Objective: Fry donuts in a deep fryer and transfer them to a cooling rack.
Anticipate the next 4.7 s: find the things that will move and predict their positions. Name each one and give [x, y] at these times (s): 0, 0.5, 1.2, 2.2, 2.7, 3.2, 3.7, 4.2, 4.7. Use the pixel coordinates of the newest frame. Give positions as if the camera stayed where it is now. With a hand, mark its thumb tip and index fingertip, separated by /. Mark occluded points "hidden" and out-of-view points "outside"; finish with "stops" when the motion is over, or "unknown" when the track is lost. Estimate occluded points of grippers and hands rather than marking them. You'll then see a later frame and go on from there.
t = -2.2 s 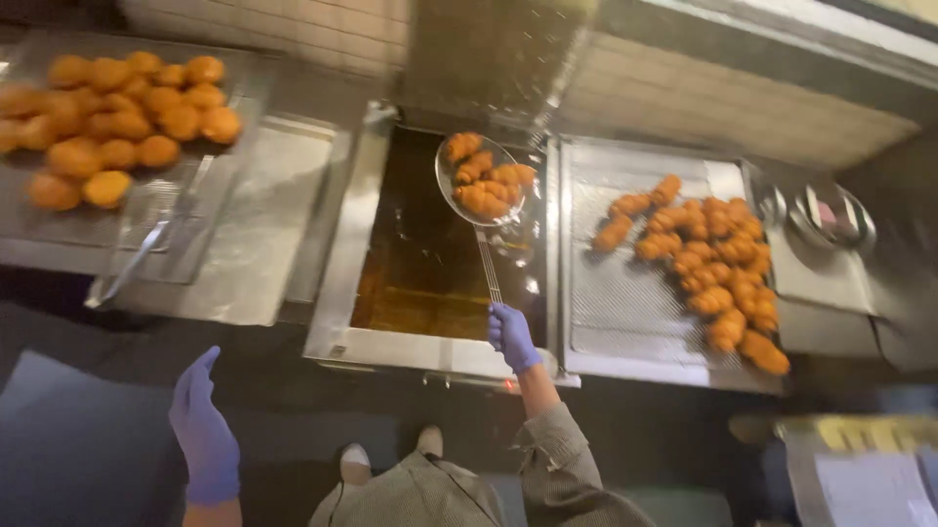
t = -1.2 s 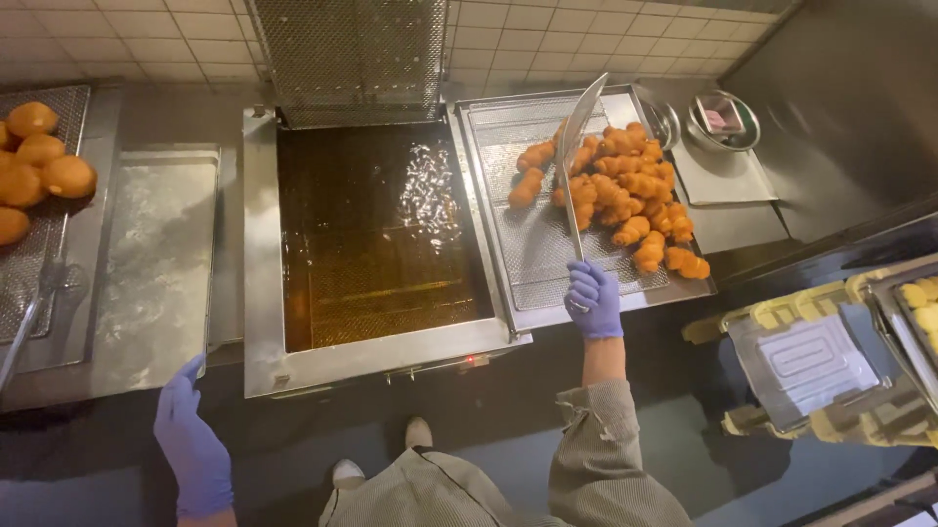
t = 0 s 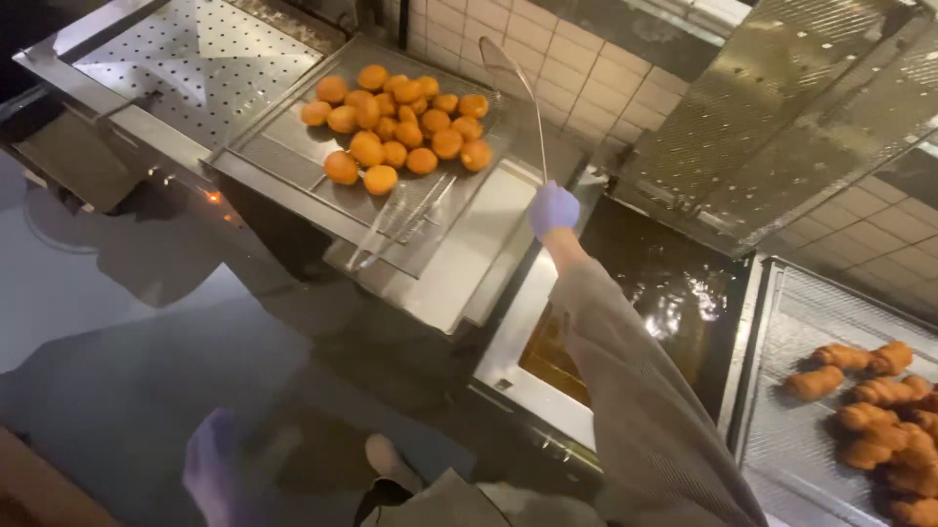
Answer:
wire skimmer with long handle: [528, 100] [483, 123] [440, 95] stops
white parchment sheet: hidden hidden hidden hidden outside outside [198, 341] [323, 301] [368, 285]
left hand: [242, 427]/[221, 416] [155, 419]/[153, 409] outside outside outside outside [177, 258]/[172, 267] [290, 239]/[283, 246] [318, 242]/[320, 251]
right hand: [543, 198]/[546, 198] [468, 216]/[474, 227] [304, 208]/[317, 181] outside outside [79, 402]/[81, 397] [319, 329]/[322, 335] [395, 288]/[401, 293] [450, 233]/[453, 236]

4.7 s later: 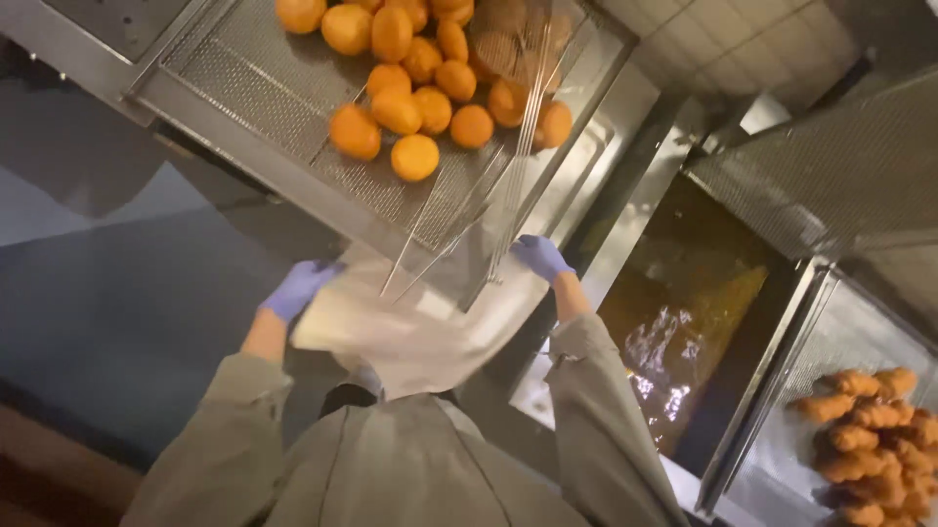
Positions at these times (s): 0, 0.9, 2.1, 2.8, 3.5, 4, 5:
white parchment sheet: [418, 322] [503, 263] [280, 321] [105, 260] [174, 205] [161, 177] [138, 202]
metal baking tray: [557, 205] [539, 230] [296, 316] [159, 247] [230, 206] [240, 180] [222, 212]
left hand: [346, 273]/[345, 275] [414, 255]/[403, 241] [126, 385]/[152, 380] outside [22, 287]/[50, 295] outside/[39, 284] outside/[13, 300]
right hand: [514, 243]/[514, 241] [583, 122]/[585, 113] [428, 256]/[435, 253] [295, 158]/[304, 150] [107, 76]/[97, 51] outside [205, 154]/[226, 108]

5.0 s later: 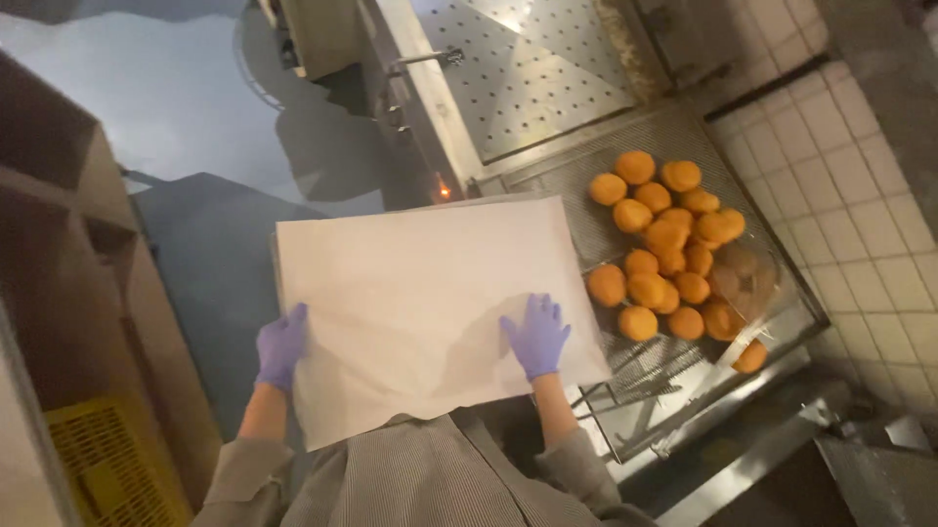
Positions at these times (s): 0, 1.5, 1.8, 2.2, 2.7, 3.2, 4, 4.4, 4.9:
white parchment sheet: [432, 315] [427, 335] [424, 332] [432, 331] [421, 329] [412, 305] [394, 308] [394, 318] [400, 317]
metal baking tray: [429, 315] [421, 334] [417, 331] [426, 330] [411, 325] [410, 305] [392, 308] [392, 319] [398, 318]
metal tongs: [627, 392] [627, 392] [627, 392] [627, 392] [627, 392] [639, 418] [639, 405] [552, 273] [592, 221]
round golden donut: [638, 324] [638, 324] [638, 324] [638, 324] [638, 324] [638, 324] [639, 355] [540, 224] [523, 214]
left hand: [304, 308]/[294, 322] [297, 325]/[288, 347] [293, 327]/[284, 349] [292, 324]/[283, 343] [291, 311]/[275, 327] [302, 290]/[287, 308] [282, 289]/[261, 303] [280, 292]/[260, 308] [275, 295]/[256, 316]
right hand: [504, 316]/[535, 294] [556, 212]/[567, 207] [559, 214]/[561, 213] [500, 256]/[524, 230] [507, 352]/[535, 325] [585, 419]/[644, 447] [602, 435]/[634, 431] [541, 308]/[566, 293] [578, 242]/[604, 241]

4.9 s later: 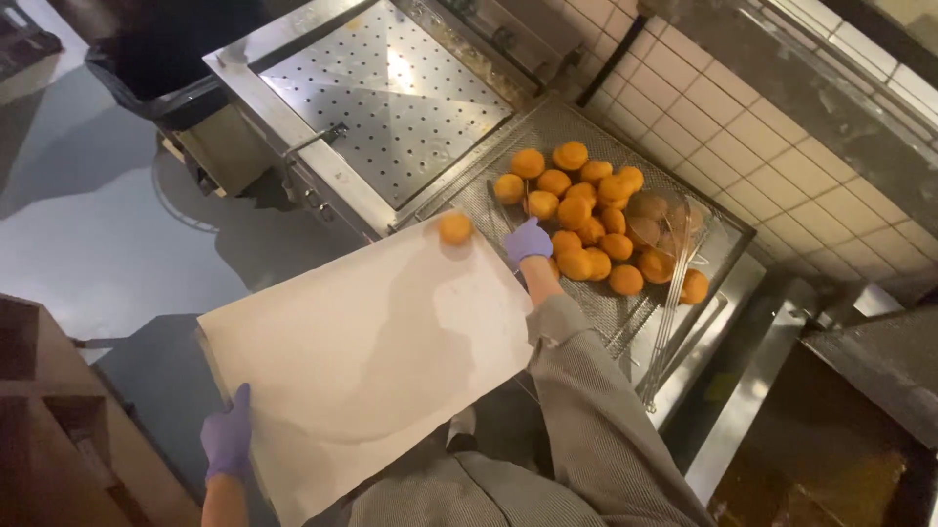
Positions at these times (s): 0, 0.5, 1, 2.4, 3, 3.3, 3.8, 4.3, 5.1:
metal tongs: [516, 209] [506, 291] [629, 311] [594, 321] [602, 288] [589, 284] [467, 276] [569, 245] [643, 302]
round golden donut: [507, 187] [490, 253] [485, 257] [478, 250] [477, 247] [484, 251] [484, 253] [482, 251] [482, 246]
round golden donut: [575, 263] [575, 263] [588, 271] [500, 283] [501, 284] stops
round golden donut: [556, 276] [556, 276] [556, 276] [556, 280] [527, 315] stops
round golden donut: [566, 243] [566, 243] [566, 243] [566, 243] [566, 243] [571, 249] [434, 243] [429, 243] [424, 239]
round golden donut: [573, 212] [573, 212] [573, 212] [573, 212] [573, 212] [573, 212] [573, 212] [558, 214] [455, 265]
right hand: [511, 233]/[535, 222] [503, 320]/[525, 302] [604, 346]/[631, 321] [585, 364]/[604, 340] [587, 319]/[609, 300] [579, 312]/[601, 297] [478, 301]/[493, 283] [567, 269]/[591, 259] [598, 337]/[630, 314]

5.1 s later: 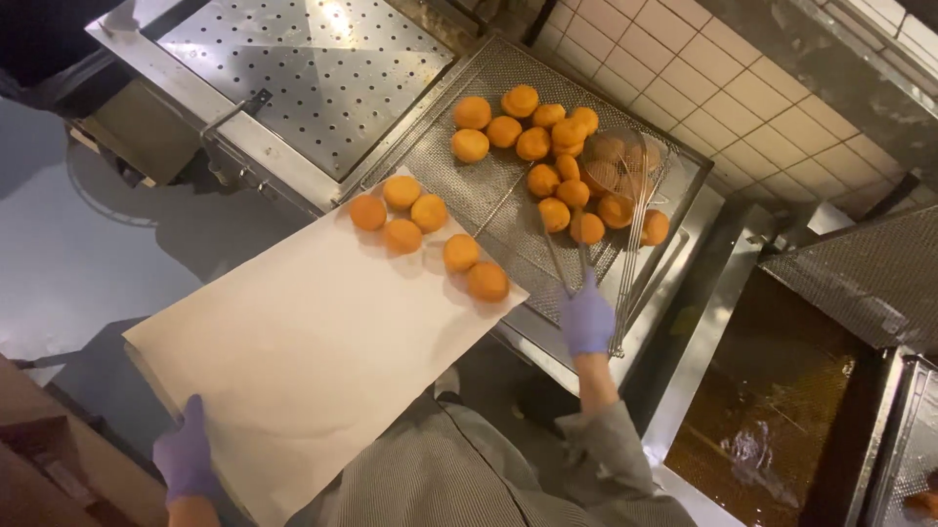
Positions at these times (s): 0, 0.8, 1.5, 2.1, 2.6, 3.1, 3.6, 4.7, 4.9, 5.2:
metal tongs: [567, 256] [516, 262] [488, 205] [491, 301] [592, 278] [536, 341] [611, 253] [434, 243] [537, 223] [549, 219]
round golden donut: [460, 252] [458, 248] [458, 250] [444, 249] [465, 245] [472, 252] [466, 249] [460, 232] [463, 240] [463, 253]
round golden donut: [402, 236] [402, 235] [398, 239] [401, 239] [400, 232] [407, 238] [402, 235] [387, 222] [396, 228] [399, 239]
round golden donut: [553, 214] [470, 200] [467, 178] [460, 251] [433, 262] [439, 268] [433, 266] [420, 252] [428, 257] [429, 269]
round golden donut: [588, 228] [588, 228] [588, 228] [588, 228] [590, 224] [491, 289] [461, 306] [446, 293] [454, 295] [456, 308]
round golden donut: [573, 193] [573, 193] [573, 193] [573, 193] [573, 193] [573, 193] [573, 193] [333, 222] [336, 228] [338, 243]
right hand: [549, 291]/[578, 265] [526, 302]/[542, 277] [496, 236]/[518, 215] [519, 341]/[514, 340] [598, 312]/[582, 323] [581, 365]/[579, 381] [613, 297]/[632, 290] [464, 282]/[454, 293] [544, 243]/[529, 257] [554, 241]/[542, 251]

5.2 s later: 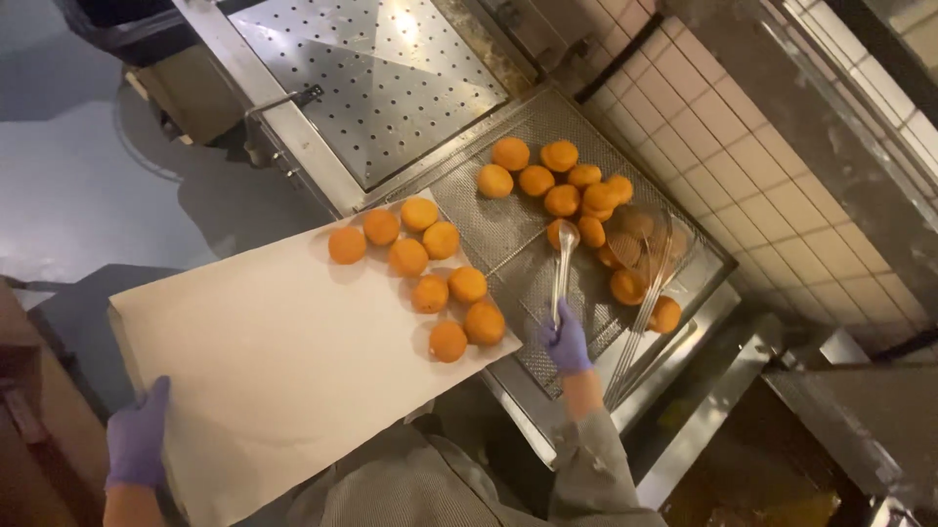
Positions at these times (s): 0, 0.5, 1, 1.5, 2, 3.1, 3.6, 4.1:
white parchment sheet: [305, 354] [325, 335] [306, 350] [311, 343] [306, 346] [310, 339] [324, 344] [326, 334]
metal baking tray: [303, 356] [323, 336] [305, 351] [309, 345] [304, 348] [308, 340] [323, 345] [324, 336]
metal tongs: [561, 275] [407, 303] [567, 276] [433, 342] [571, 229] [577, 229] [559, 199] [392, 271]
round golden donut: [419, 214] [430, 195] [422, 210] [424, 203] [418, 201] [422, 195] stops
round golden donut: [441, 239] [452, 221] [443, 235] [447, 229] [440, 227] [444, 221] stops
round golden donut: [467, 284] [480, 264] [470, 280] [474, 274] [468, 272] [470, 264] stops
round golden donut: [484, 324] [496, 303] [488, 317] [491, 312] [485, 309] [489, 302] [495, 302] [501, 298]
round golden donut: [381, 225] [394, 208] [384, 222] [387, 215] [381, 213] [383, 208] stops
round golden donut: [407, 256] [421, 239] [410, 252] [415, 246] [407, 244] [411, 238] [416, 239] [418, 235]
round golden donut: [429, 293] [443, 273] [433, 288] [437, 281] [431, 280] [434, 274] [440, 274] [443, 269]
round golden donut: [447, 340] [462, 319] [450, 335] [454, 328] [449, 327] [453, 319] [459, 319] hidden
round golden donut: [346, 244] [360, 226] [348, 233] [353, 230] [344, 229] [349, 223] [356, 224] hidden
round golden donut: [561, 234] [379, 257] [372, 272] [376, 265] [370, 263] [372, 257] [378, 258] [380, 254]
round golden donut: [591, 231] [591, 231] [565, 235] [388, 303] [390, 298] [391, 292] stops
round golden donut: [561, 201] [561, 201] [561, 201] [561, 201] [562, 189] [419, 339] [427, 334] [428, 331]
round golden donut: [536, 180] [536, 180] [536, 180] [536, 180] [536, 180] [536, 180] [543, 166] [338, 230]
left hand: [164, 380]/[158, 405] [186, 365]/[171, 391] [169, 374]/[165, 394] [169, 367]/[167, 382] [166, 372]/[160, 395] [172, 362]/[165, 378] [187, 366]/[181, 388] [181, 360]/[176, 379]
right hand: [562, 299]/[547, 304] [432, 350]/[419, 360] [572, 297]/[554, 301] [474, 377]/[463, 390] [581, 253]/[561, 264] [578, 267]/[599, 274] [559, 226]/[584, 228] [421, 305]/[433, 282]

